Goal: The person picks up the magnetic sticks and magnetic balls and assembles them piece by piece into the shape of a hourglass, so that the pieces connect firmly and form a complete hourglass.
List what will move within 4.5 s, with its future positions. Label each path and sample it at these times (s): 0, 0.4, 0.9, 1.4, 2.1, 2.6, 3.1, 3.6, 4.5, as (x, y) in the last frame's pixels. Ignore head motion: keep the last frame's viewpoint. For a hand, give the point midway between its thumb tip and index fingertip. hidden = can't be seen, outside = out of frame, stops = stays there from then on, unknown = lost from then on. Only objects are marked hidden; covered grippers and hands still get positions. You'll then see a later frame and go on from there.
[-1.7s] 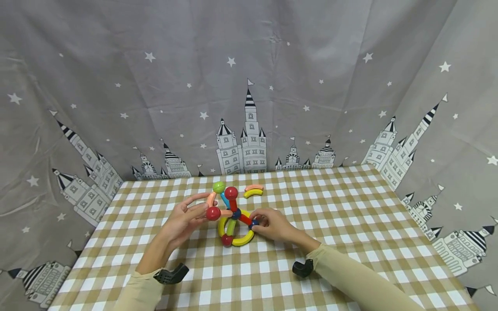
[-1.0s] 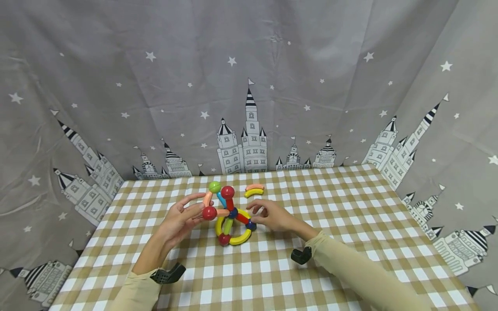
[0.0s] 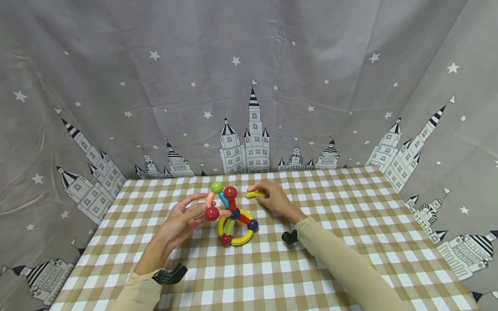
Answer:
yellow curved magnetic stick: (255, 194) (253, 196) (256, 200) (258, 197) (251, 188) (235, 172) (232, 175) (233, 180) (231, 183)
right hand: (245, 194) (244, 195) (245, 198) (247, 198) (239, 186) (223, 170) (220, 172) (222, 177) (221, 180)

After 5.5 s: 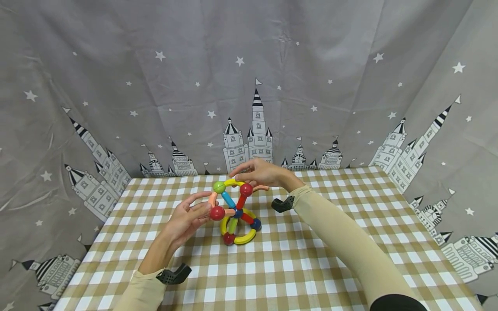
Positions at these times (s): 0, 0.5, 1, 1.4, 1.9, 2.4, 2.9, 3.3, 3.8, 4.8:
pink curved magnetic stick: (261, 187) (261, 187) (261, 187) (261, 187) (259, 186) (260, 185) (265, 189) (267, 196) (263, 203) (244, 207)
right hand: (224, 177) (224, 176) (239, 177) (245, 182) (248, 185) (250, 187) (253, 189) (254, 192) (251, 198) (236, 201)

